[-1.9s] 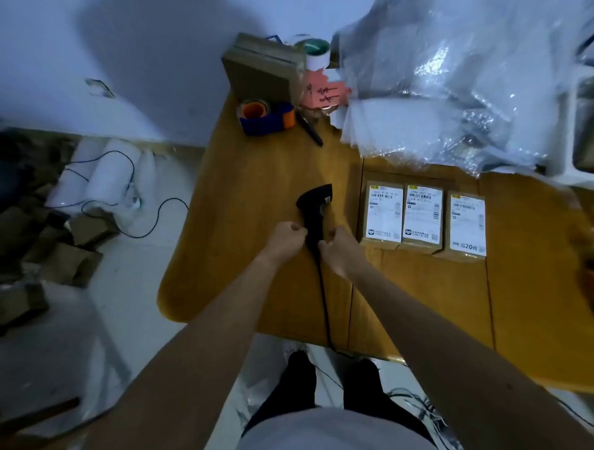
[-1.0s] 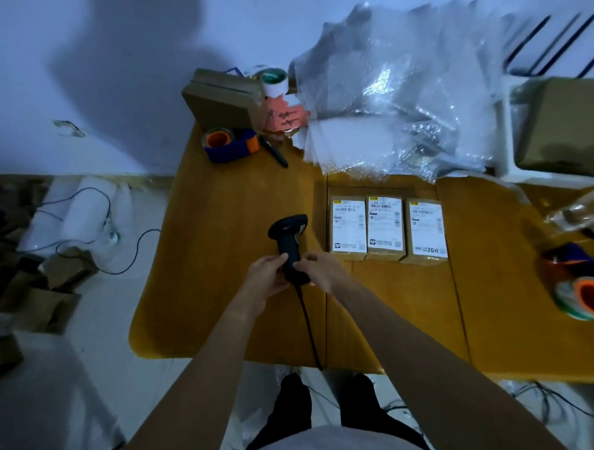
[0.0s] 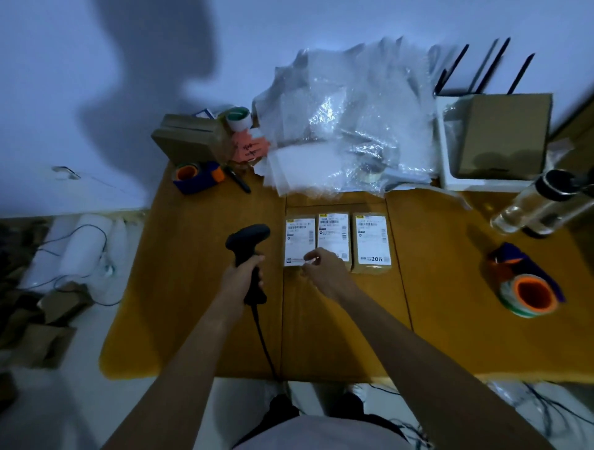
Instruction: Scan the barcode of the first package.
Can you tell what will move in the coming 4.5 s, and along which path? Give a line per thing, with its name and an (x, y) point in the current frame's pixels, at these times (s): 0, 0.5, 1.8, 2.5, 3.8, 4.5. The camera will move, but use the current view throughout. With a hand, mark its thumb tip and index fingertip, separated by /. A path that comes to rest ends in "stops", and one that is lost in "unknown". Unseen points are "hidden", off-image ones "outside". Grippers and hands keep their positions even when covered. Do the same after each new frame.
black barcode scanner: (247, 255) (213, 245) (258, 249) (251, 266) (229, 254) (233, 267)
small cardboard box with white label: (301, 241) (301, 241) (301, 241) (288, 253) (283, 234) (299, 252)
left hand: (265, 258)/(265, 261) (236, 246)/(237, 248) (275, 251)/(275, 256) (266, 268)/(262, 271) (248, 259)/(251, 263) (255, 274)/(255, 278)
right hand: (304, 263)/(304, 259) (312, 256)/(314, 248) (306, 259)/(313, 264) (291, 275)/(295, 262) (286, 267)/(285, 258) (285, 277)/(300, 262)

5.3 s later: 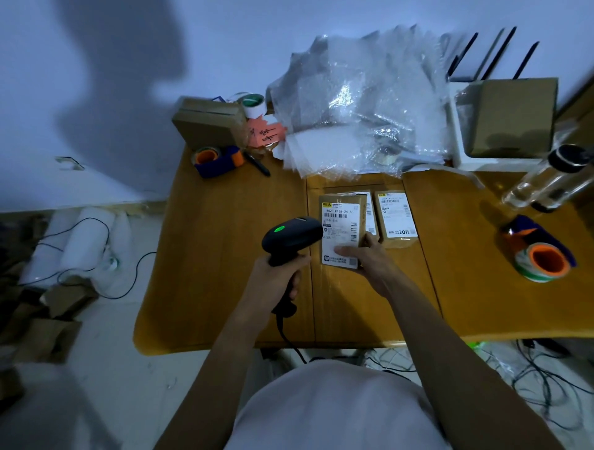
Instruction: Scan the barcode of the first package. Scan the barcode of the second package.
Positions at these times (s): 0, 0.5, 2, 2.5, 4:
black barcode scanner: (286, 251) (284, 253) (265, 236) (264, 232) (282, 238)
small cardboard box with white label: (342, 233) (342, 232) (328, 205) (320, 208) (322, 216)
left hand: (310, 258)/(306, 266) (308, 259)/(304, 269) (292, 239)/(287, 249) (290, 236)/(284, 248) (307, 242)/(298, 256)
right hand: (334, 252)/(342, 237) (333, 250)/(343, 237) (330, 222)/(332, 221) (317, 217)/(325, 226) (321, 240)/(326, 246)

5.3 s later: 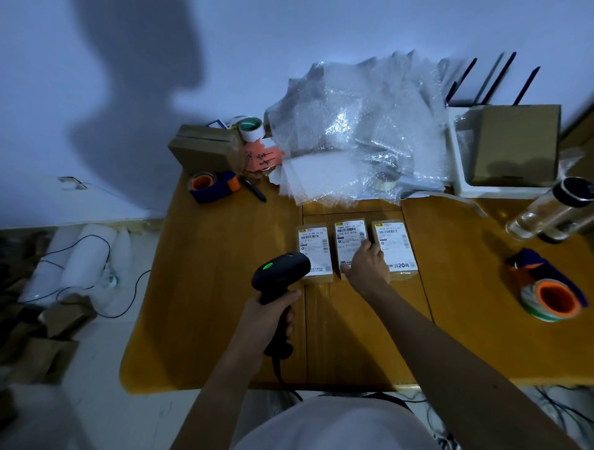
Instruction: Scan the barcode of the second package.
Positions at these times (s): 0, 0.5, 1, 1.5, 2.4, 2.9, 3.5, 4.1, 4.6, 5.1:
black barcode scanner: (277, 288) (277, 292) (279, 298) (286, 300) (286, 297) (291, 298) (296, 298) (294, 299) (287, 304) (278, 302)
small cardboard box with white label: (351, 242) (350, 246) (347, 255) (355, 283) (357, 292) (358, 294) (362, 300) (354, 284) (355, 264) (353, 260)
left hand: (303, 294)/(295, 307) (303, 299)/(295, 311) (303, 305)/(296, 319) (312, 306)/(304, 319) (311, 304)/(303, 317) (317, 304)/(307, 322) (321, 306)/(314, 322) (320, 307)/(310, 323) (312, 311)/(306, 325) (305, 308)/(297, 322)
right hand: (342, 267)/(369, 242) (338, 266)/(380, 253) (336, 283)/(375, 264) (348, 308)/(370, 282) (346, 301)/(364, 280) (350, 301)/(368, 277) (353, 303)/(370, 280) (353, 287)/(367, 279) (354, 272)/(358, 272) (352, 270)/(359, 274)

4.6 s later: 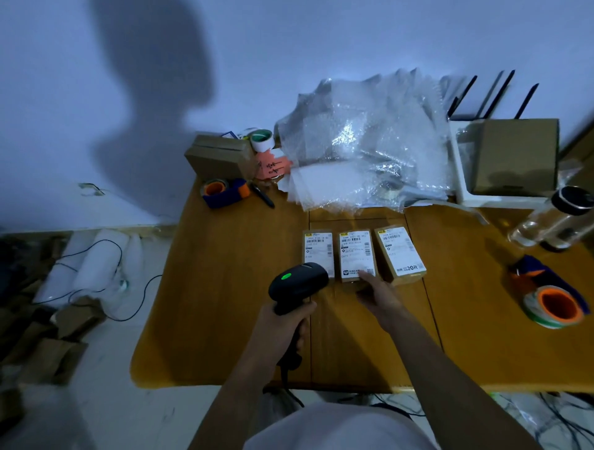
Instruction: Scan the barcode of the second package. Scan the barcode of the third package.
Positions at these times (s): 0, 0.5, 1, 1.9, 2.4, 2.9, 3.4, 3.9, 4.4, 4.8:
black barcode scanner: (293, 298) (285, 296) (283, 275) (296, 256) (291, 269) (295, 264) (302, 264) (300, 273) (304, 275) (305, 277)
small cardboard box with white label: (356, 255) (356, 253) (346, 267) stops
small cardboard box with white label marked 20: (400, 252) (400, 252) (400, 252) (396, 251) (401, 258) (404, 259) (375, 253) (369, 255) (374, 257) (375, 256)
left hand: (316, 305)/(311, 318) (310, 302)/(302, 316) (308, 280)/(301, 291) (321, 261)/(313, 272) (317, 273)/(310, 286) (321, 270)/(313, 283) (327, 272)/(317, 284) (324, 283)/(321, 293) (329, 285)/(322, 299) (330, 287)/(321, 303)
right hand: (358, 274)/(362, 275) (356, 273)/(363, 278) (373, 277)/(384, 276) (390, 273)/(421, 263) (383, 281)/(420, 278) (396, 275)/(400, 276) (367, 277)/(376, 265) (362, 282)/(370, 268) (366, 282)/(375, 267) (367, 280)/(375, 268)

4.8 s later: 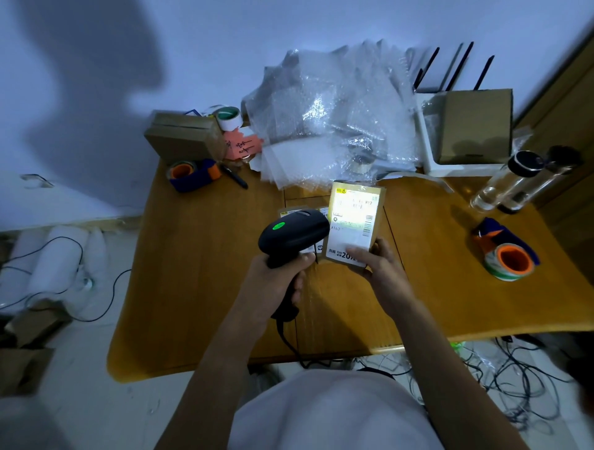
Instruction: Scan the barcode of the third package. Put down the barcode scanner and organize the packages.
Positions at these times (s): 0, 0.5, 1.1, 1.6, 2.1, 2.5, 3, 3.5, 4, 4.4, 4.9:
black barcode scanner: (288, 249) (288, 249) (289, 246) (287, 246) (287, 252) (288, 255) (285, 261) (279, 265) (264, 251) (244, 229) (230, 218)
small cardboard box with white label marked 20: (354, 225) (354, 225) (367, 225) (374, 226) (366, 227) stops
left hand: (313, 257)/(306, 273) (313, 256)/(308, 270) (316, 252)/(310, 265) (315, 252)/(308, 266) (316, 257)/(310, 272) (317, 261)/(310, 276) (313, 268)/(304, 283) (308, 271)/(298, 287) (291, 255)/(288, 268) (270, 231)/(270, 243) (247, 222)/(250, 225)
right hand: (347, 250)/(354, 238) (347, 250)/(354, 237) (361, 248)/(368, 238) (378, 238)/(384, 243) (372, 240)/(379, 238) (369, 240)/(379, 246) (347, 261)/(340, 274) (332, 253)/(329, 256) (308, 264)/(300, 280) (275, 260)/(267, 276) (253, 258)/(245, 259)

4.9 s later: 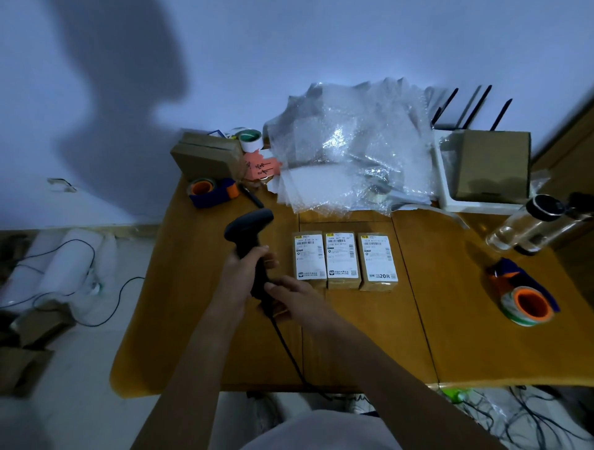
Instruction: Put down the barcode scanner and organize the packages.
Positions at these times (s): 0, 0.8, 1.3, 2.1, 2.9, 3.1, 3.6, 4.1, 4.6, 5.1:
black barcode scanner: (248, 240) (264, 262) (263, 255) stops
small cardboard box with white label: (310, 257) (310, 257) (310, 257) (310, 257) (310, 257) (310, 257) (310, 257) (310, 256) (318, 256) (322, 256)
left hand: (265, 246)/(267, 249) (266, 279)/(266, 283) (261, 273)/(255, 273) (255, 274)/(251, 272) (254, 277)/(246, 278) (254, 275)/(255, 287) (298, 272)/(289, 264) (304, 272)/(290, 258) (311, 273)/(296, 258) (316, 277)/(304, 259)
right hand: (268, 284)/(260, 283) (268, 286)/(268, 292) (262, 286)/(264, 288) (253, 287)/(259, 290) (259, 291)/(267, 292) (268, 288)/(271, 289) (338, 260)/(344, 252) (387, 273)/(399, 271) (391, 272)/(396, 267) (397, 272)/(401, 267)

